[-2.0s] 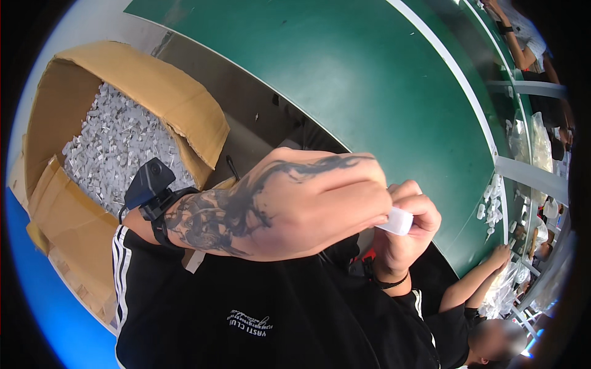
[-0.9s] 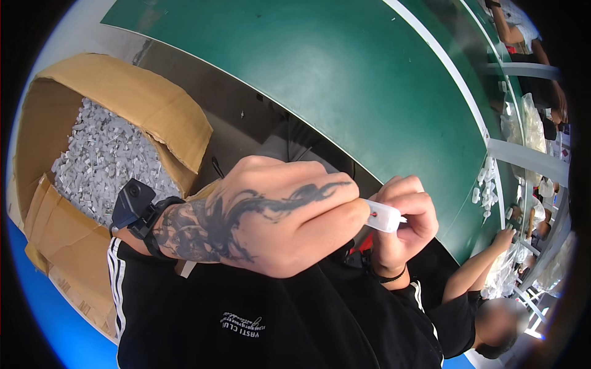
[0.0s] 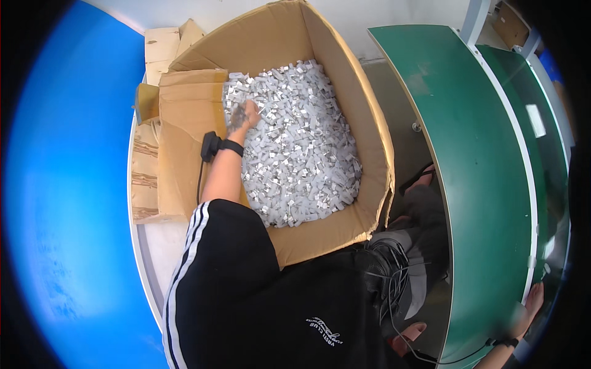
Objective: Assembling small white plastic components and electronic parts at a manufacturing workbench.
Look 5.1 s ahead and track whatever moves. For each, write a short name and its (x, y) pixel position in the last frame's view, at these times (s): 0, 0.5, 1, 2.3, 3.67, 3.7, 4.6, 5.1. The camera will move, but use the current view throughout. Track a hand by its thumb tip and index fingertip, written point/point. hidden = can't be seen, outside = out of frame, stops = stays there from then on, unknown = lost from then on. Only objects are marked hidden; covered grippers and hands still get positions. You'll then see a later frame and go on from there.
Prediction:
white plastic component with wires: hidden hidden hidden (445, 270) (466, 297) (468, 297) (451, 296) (449, 309)
left hand: (260, 115)/(252, 110) (250, 121)/(244, 119) (262, 122)/(261, 119) (422, 268)/(445, 265) (279, 156)/(277, 150) (269, 155)/(269, 150) (443, 305)/(465, 292) (431, 308)/(468, 299)
right hand: (543, 279)/(541, 273) (502, 327)/(514, 316) (487, 333)/(499, 322) (426, 284)/(434, 275) (464, 301)/(469, 297) (461, 296)/(468, 291) (459, 321)/(457, 312) (463, 306)/(463, 298)

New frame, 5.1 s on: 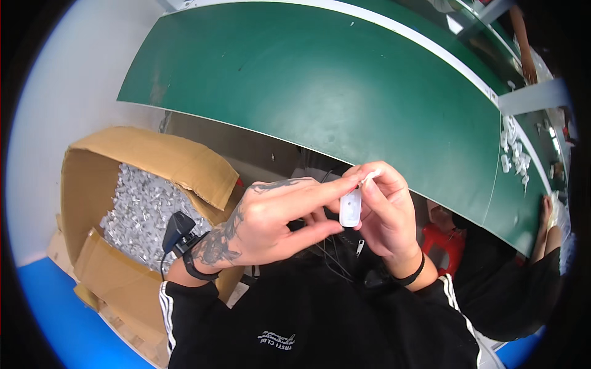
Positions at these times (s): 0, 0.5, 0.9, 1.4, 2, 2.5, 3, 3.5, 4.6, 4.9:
white plastic component with wires: (351, 206) (342, 208) (315, 192) (324, 202) (336, 211) (367, 232) (369, 243) (367, 232) hidden hidden
left hand: (332, 225)/(354, 172) (334, 216)/(342, 184) (319, 207)/(326, 176) (324, 216)/(332, 186) (334, 218)/(343, 195) (355, 243)/(361, 214) (352, 254)/(363, 224) (350, 252)/(361, 216) (141, 237)/(136, 236) (144, 247)/(139, 243)
right hand: (370, 180)/(357, 175) (363, 172)/(354, 163) (358, 201)/(367, 191) (371, 216)/(376, 205) (358, 211)/(365, 204) (360, 231)/(367, 221) (366, 244)/(367, 232) (371, 234)/(372, 219) (474, 79)/(471, 59) (449, 166)/(456, 137)

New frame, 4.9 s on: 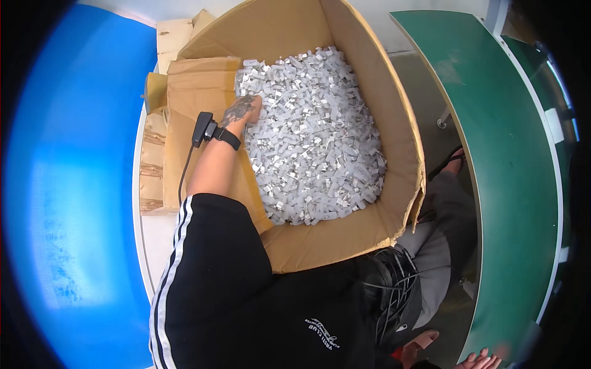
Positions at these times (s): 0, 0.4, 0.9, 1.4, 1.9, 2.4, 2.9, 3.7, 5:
white plastic component with wires: hidden (387, 204) (465, 284) (457, 320) (462, 326) (457, 331) (454, 343) hidden hidden
left hand: (256, 123)/(256, 115) (372, 188)/(385, 178) (452, 305)/(498, 274) (457, 307)/(476, 312) (452, 315)/(465, 320) (447, 333)/(469, 320) (441, 340)/(459, 332) (444, 350)/(469, 337) (256, 140)/(262, 130)
right hand: (492, 357)/(507, 348) (411, 288)/(448, 259) (459, 292)/(472, 285) (455, 317)/(466, 315) (456, 327)/(462, 323) (452, 334)/(458, 329) (451, 343)/(456, 341) (447, 351)/(455, 347) unknown

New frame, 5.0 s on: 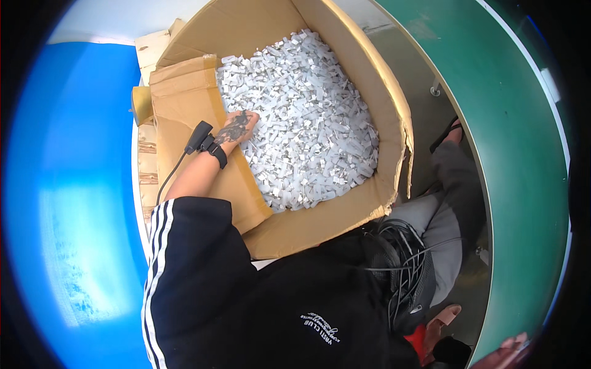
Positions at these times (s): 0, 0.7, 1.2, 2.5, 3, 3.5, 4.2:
white plastic component with wires: hidden (463, 248) (474, 294) (475, 293) hidden hidden hidden
left hand: (249, 133)/(252, 122) (455, 258)/(466, 226) (455, 290)/(477, 290) (467, 302)/(469, 283) (251, 116)/(255, 108) (271, 130)/(268, 118) (445, 285)/(460, 265)

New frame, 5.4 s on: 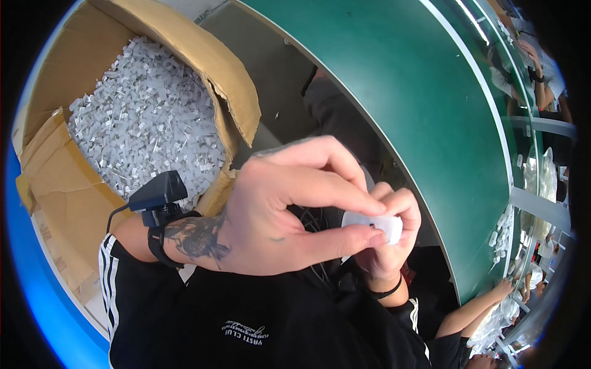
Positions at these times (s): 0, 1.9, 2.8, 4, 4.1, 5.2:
white plastic component with wires: hidden hidden (332, 162) (388, 218) (387, 219) hidden
left hand: (359, 244)/(378, 213) (133, 142)/(132, 137) (318, 146)/(321, 145) (366, 232)/(385, 202) (368, 231)/(386, 200) (143, 124)/(137, 123)

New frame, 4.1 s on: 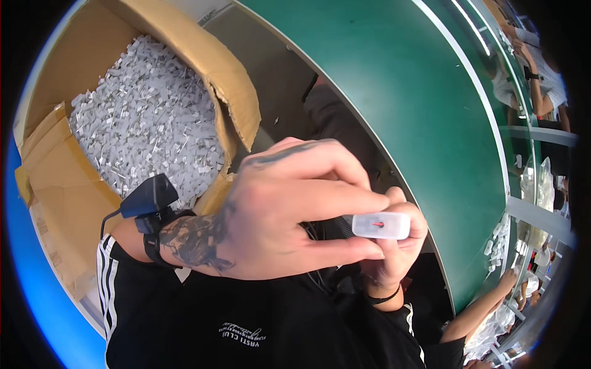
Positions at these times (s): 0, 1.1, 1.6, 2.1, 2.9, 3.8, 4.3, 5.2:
white plastic component with wires: hidden hidden (146, 92) (326, 170) (360, 218) (372, 226) (384, 226) hidden
left hand: (361, 236)/(379, 207) (143, 123)/(138, 122) (127, 102)/(128, 91) (285, 207)/(305, 156) (329, 241)/(342, 207) (357, 239)/(373, 209) (346, 248)/(363, 226) (345, 259)/(368, 226)
right hand: (380, 233)/(378, 220) (515, 137)/(510, 130) (334, 205)/(349, 145) (334, 173)/(333, 165) (354, 215)/(355, 201) (358, 228)/(360, 217) (360, 232)/(361, 217) (360, 247)/(360, 229)

